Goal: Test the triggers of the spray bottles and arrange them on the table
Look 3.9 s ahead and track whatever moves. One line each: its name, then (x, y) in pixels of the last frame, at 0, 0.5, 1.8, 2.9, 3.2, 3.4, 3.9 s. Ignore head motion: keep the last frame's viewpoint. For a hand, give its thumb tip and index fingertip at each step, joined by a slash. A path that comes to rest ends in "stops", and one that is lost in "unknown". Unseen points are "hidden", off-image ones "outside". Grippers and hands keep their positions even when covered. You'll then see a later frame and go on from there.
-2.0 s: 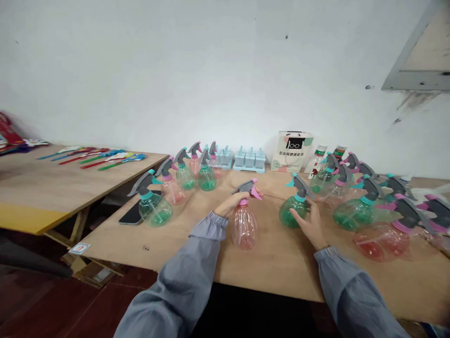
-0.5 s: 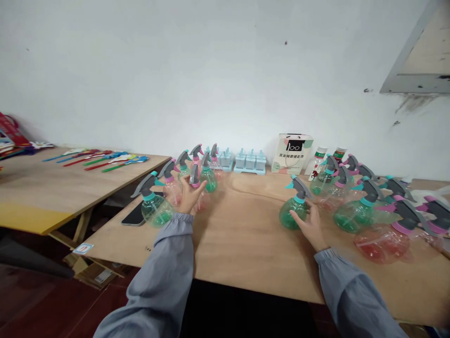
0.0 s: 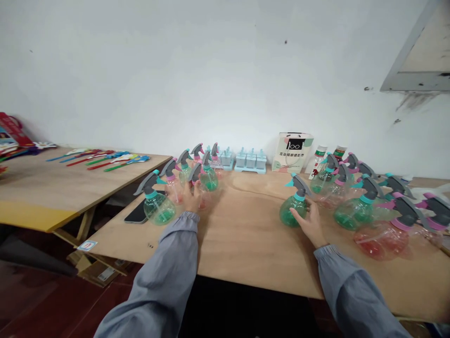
green spray bottle: (294, 207) (293, 208) (248, 223) (251, 225) (253, 223) (253, 222) (255, 220)
pink spray bottle: (385, 238) (385, 238) hidden (295, 208) stops
left hand: (199, 180)/(197, 180) (199, 180)/(187, 176) (256, 201)/(263, 194) (256, 201)/(261, 197) (256, 198)/(261, 194) (257, 199)/(262, 193) (257, 197)/(264, 191)

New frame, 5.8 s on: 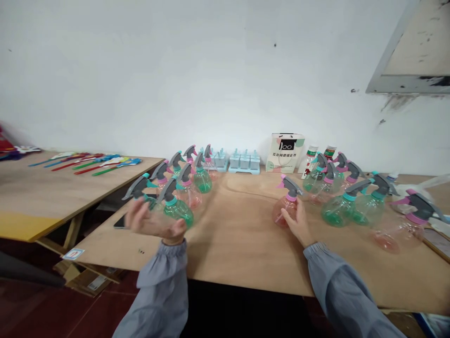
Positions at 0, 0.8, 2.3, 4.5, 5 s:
pink spray bottle: (287, 207) (266, 217) (244, 219) (231, 173) (230, 171)
green spray bottle: (340, 208) (340, 208) (292, 208) (294, 207) (285, 208)
left hand: (219, 199)/(194, 174) (266, 193)/(266, 184) (245, 198)/(251, 190) (236, 177)/(226, 167) (236, 169)/(223, 162)
right hand: (282, 209)/(290, 195) (319, 204)/(348, 196) (285, 208)/(298, 195) (285, 208)/(297, 197) (279, 211)/(290, 199)

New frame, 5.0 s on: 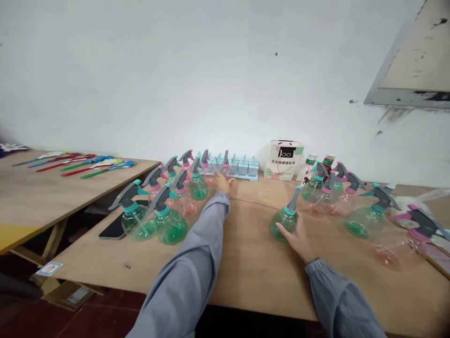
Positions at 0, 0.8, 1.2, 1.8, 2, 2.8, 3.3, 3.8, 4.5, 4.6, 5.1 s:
green spray bottle: (285, 221) (249, 224) (245, 225) (240, 234) (239, 238) (237, 237) (238, 233) (236, 231) (218, 210) (220, 209) (220, 193)
pink spray bottle: (321, 200) (321, 200) (321, 199) (297, 213) (295, 213) (291, 216) stops
left hand: (233, 175)/(220, 168) (257, 205)/(260, 195) (252, 209)/(252, 188) (242, 207)/(251, 196) (242, 212)/(251, 201) (242, 212)/(250, 206) (242, 208)/(249, 201) (239, 205)/(244, 202) (225, 192)/(223, 191) (231, 200)/(221, 190) (226, 194)/(216, 183)
right hand: (278, 223)/(288, 210) (308, 202)/(313, 194) (309, 196)/(325, 190) (288, 213)/(298, 202) (285, 215)/(296, 204) (283, 218)/(292, 206) stops

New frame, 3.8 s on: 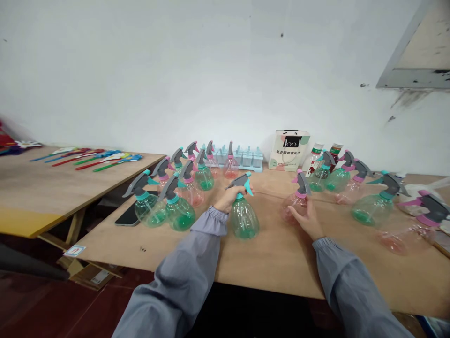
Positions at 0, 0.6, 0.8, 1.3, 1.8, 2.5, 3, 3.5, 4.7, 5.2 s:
green spray bottle: (243, 216) (225, 197) (227, 197) (226, 183) (229, 178) stops
pink spray bottle: (297, 205) (297, 205) (298, 205) (297, 204) (293, 206) (255, 215) (242, 219) (243, 222) (240, 224) (243, 220)
green spray bottle: (318, 177) (318, 177) (318, 177) (318, 177) (318, 177) (318, 177) (318, 175) (303, 198) (296, 207) (296, 206)
left hand: (246, 192)/(250, 190) (232, 181)/(229, 181) (237, 189)/(227, 180) (232, 184)/(221, 174) (234, 176)/(219, 167) (264, 192)/(263, 186) (248, 193)/(255, 186) (248, 196)/(257, 187) (247, 198)/(247, 199) (247, 192)/(248, 192)
right hand: (289, 206)/(297, 195) (288, 206)/(297, 195) (289, 206)/(297, 194) (288, 205)/(296, 195) (282, 209)/(291, 197) (290, 194)/(292, 187) (310, 171)/(328, 170) (297, 200)/(312, 190) (289, 210)/(304, 197) (289, 210)/(305, 197)

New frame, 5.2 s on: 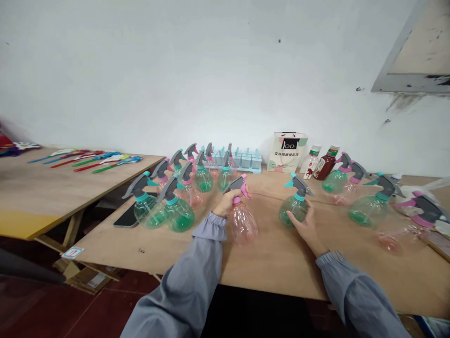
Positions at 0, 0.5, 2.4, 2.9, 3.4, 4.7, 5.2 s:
pink spray bottle: (242, 221) (237, 210) (222, 192) stops
green spray bottle: (294, 207) (295, 207) (253, 220) (241, 225) (241, 226) (246, 228) (247, 227)
pink spray bottle: (403, 233) (403, 233) (403, 233) (347, 221) (300, 210) stops
left hand: (245, 193)/(247, 193) (240, 188)/(243, 184) (257, 198)/(259, 186) (250, 198)/(259, 190) stops

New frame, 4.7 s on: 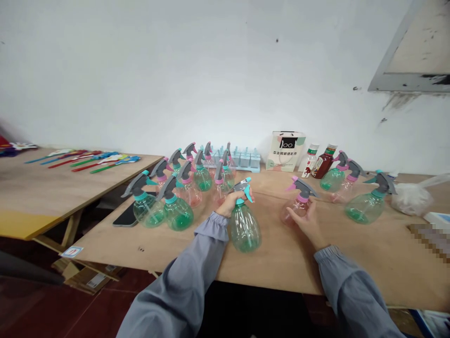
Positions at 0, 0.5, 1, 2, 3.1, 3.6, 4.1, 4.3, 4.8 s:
green spray bottle: (244, 225) (245, 224) (218, 216) (206, 213) stops
pink spray bottle: (297, 208) (298, 209) (298, 208) (276, 215) (253, 220) stops
green spray bottle: (366, 206) (366, 206) (366, 206) (366, 206) (359, 204) (304, 205) stops
left hand: (249, 197)/(255, 193) (248, 196)/(256, 191) (224, 196)/(219, 201) (282, 214)/(266, 182) (258, 196)/(263, 189) (253, 196)/(253, 191) (255, 197)/(258, 193) (254, 196)/(257, 193) (253, 195)/(252, 193)
right hand: (287, 208)/(302, 196) (287, 208)/(302, 197) (287, 208)/(302, 197) (268, 216)/(276, 202) (344, 195)/(371, 196) (296, 202)/(311, 193) stops

